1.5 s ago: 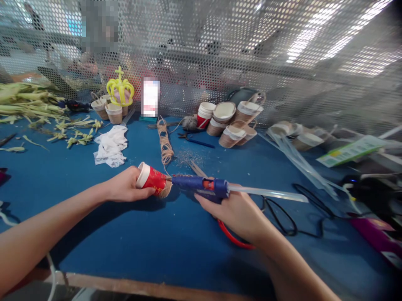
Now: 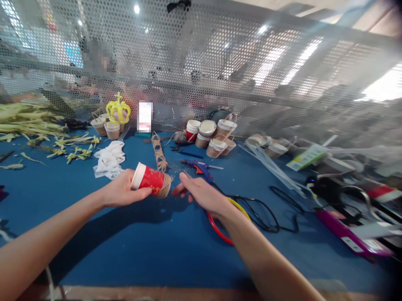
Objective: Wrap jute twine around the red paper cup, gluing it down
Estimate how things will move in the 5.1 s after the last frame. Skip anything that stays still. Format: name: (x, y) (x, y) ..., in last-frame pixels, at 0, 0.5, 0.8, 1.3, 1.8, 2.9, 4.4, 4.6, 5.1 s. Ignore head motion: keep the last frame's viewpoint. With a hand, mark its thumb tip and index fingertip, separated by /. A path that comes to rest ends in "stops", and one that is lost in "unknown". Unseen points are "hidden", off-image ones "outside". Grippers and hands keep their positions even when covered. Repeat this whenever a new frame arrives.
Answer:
red paper cup with twine-wrapped base: (151, 181) (157, 190) (158, 202) (156, 205) (156, 205) (151, 188) (150, 192) (149, 189) (146, 192)
bundle of jute twine: (159, 153) (163, 156) (164, 161) (164, 159) (164, 159) (162, 158) stops
left hand: (150, 194)/(147, 193) (157, 202)/(147, 202) (158, 212)/(147, 213) (155, 215)/(144, 217) (153, 218)/(145, 221) (152, 197)/(153, 198) (154, 191)/(157, 190) (154, 192)/(157, 191) (148, 179)/(153, 183)
right hand: (180, 172)/(173, 192) (183, 169)/(177, 172) (175, 177)/(170, 180) (171, 181)/(166, 184) (167, 185)/(163, 188) (171, 179)/(161, 183) (161, 200)/(161, 182) (162, 195)/(162, 181) (162, 205)/(160, 185)

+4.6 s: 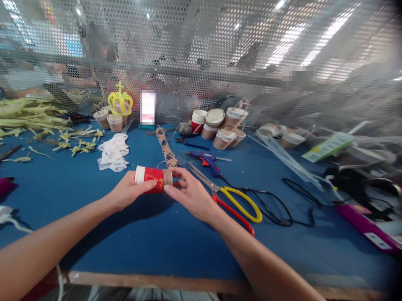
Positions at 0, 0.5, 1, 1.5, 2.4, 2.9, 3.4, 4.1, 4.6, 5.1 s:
red paper cup with twine-wrapped base: (154, 180) (150, 183) (155, 181) (158, 192) (155, 187) (150, 185) stops
blue hot glue gun: (208, 161) (208, 161) (208, 161) (208, 161) (209, 150) (200, 183) (194, 195) (192, 201) (194, 198) (196, 198)
left hand: (159, 183)/(162, 182) (152, 170)/(158, 174) (160, 187)/(164, 183) (166, 194)/(165, 198) (160, 180)/(160, 188) (158, 174)/(160, 180) (156, 169)/(155, 179) (156, 168)/(154, 178) (156, 169)/(157, 179) (157, 173)/(159, 182)
right hand: (167, 186)/(167, 173) (167, 196)/(165, 176) (166, 187)/(168, 175) (169, 187)/(157, 177) (209, 161)/(209, 156) (191, 193)/(192, 196) (191, 200)/(188, 202) (194, 206)/(191, 207) (195, 202)/(192, 203) (195, 201)/(193, 204)

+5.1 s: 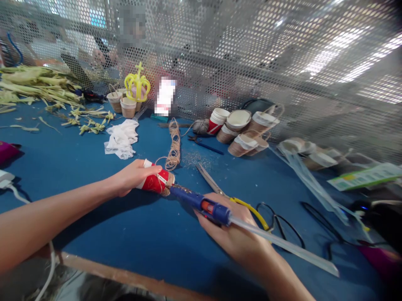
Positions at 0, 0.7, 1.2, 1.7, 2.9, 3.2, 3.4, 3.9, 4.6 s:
blue hot glue gun: (203, 205) (207, 202) (203, 208) (206, 204) (209, 203) (209, 199) (210, 199) (211, 194) (212, 200)
left hand: (164, 168)/(165, 179) (164, 172)/(170, 179) (164, 170)/(166, 181) (165, 171)/(169, 179) (165, 173)/(170, 180) (167, 175)/(168, 185) (167, 175)/(168, 185) (168, 177)/(166, 189) (166, 175)/(169, 184)

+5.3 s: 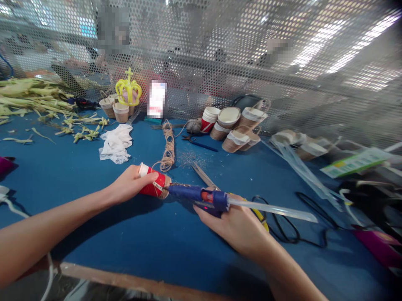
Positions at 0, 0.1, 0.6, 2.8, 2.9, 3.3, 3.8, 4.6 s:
red paper cup with twine-wrapped base: (154, 182) (154, 182) (155, 184) (152, 179) (152, 179) (159, 187) (160, 196) (158, 199)
blue hot glue gun: (204, 197) (204, 196) (206, 188) (217, 158) (217, 161) (223, 168) stops
left hand: (160, 175)/(166, 183) (161, 175)/(166, 184) (161, 179)/(159, 190) (157, 168)/(156, 177) (158, 169)/(155, 178) (164, 185)/(159, 194) (166, 190)/(159, 199) (164, 195)/(168, 195)
right hand: (198, 204)/(199, 209) (199, 202)/(200, 209) (203, 194)/(198, 201) (217, 160)/(221, 157) (217, 159)/(222, 157) (168, 160)/(161, 179) (172, 163)/(173, 168) (183, 159)/(182, 166)

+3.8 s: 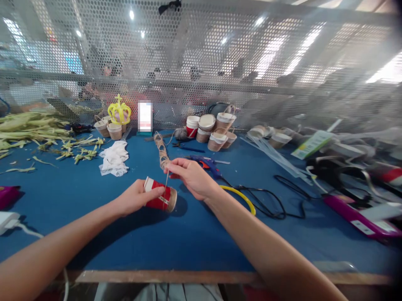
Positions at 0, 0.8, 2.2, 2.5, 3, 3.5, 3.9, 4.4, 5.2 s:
red paper cup with twine-wrapped base: (160, 196) (158, 199) (161, 199) (162, 200) (160, 196) (151, 184) stops
left hand: (164, 189)/(159, 199) (163, 194)/(166, 195) (166, 197)/(168, 198) (166, 198)/(169, 200) (164, 195)/(166, 194) (150, 174)/(157, 173) stops
right hand: (165, 166)/(167, 170) (173, 162)/(174, 167) (174, 167)/(175, 174) (172, 172)/(173, 179) (171, 178)/(172, 184) (167, 179)/(165, 180) (165, 184)/(167, 184) (165, 186)/(164, 184) (165, 188)/(164, 185)

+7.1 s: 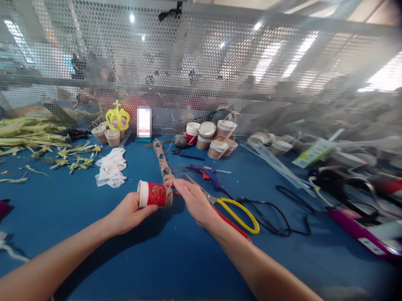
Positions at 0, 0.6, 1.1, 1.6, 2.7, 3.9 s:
red paper cup with twine-wrapped base: (155, 195) (151, 185) (154, 189) stops
blue hot glue gun: (208, 173) (205, 173) (206, 164) (195, 188) (195, 198) (195, 193)
left hand: (159, 207)/(163, 203) (155, 190)/(153, 198) (157, 194)/(161, 197) (156, 197)/(161, 196) (154, 195)/(159, 193) (154, 200)/(159, 202)
right hand: (175, 180)/(164, 186) (207, 175)/(208, 172) (200, 174)/(204, 180) (188, 196)/(187, 196) (189, 204)/(192, 205) (191, 195)/(193, 201)

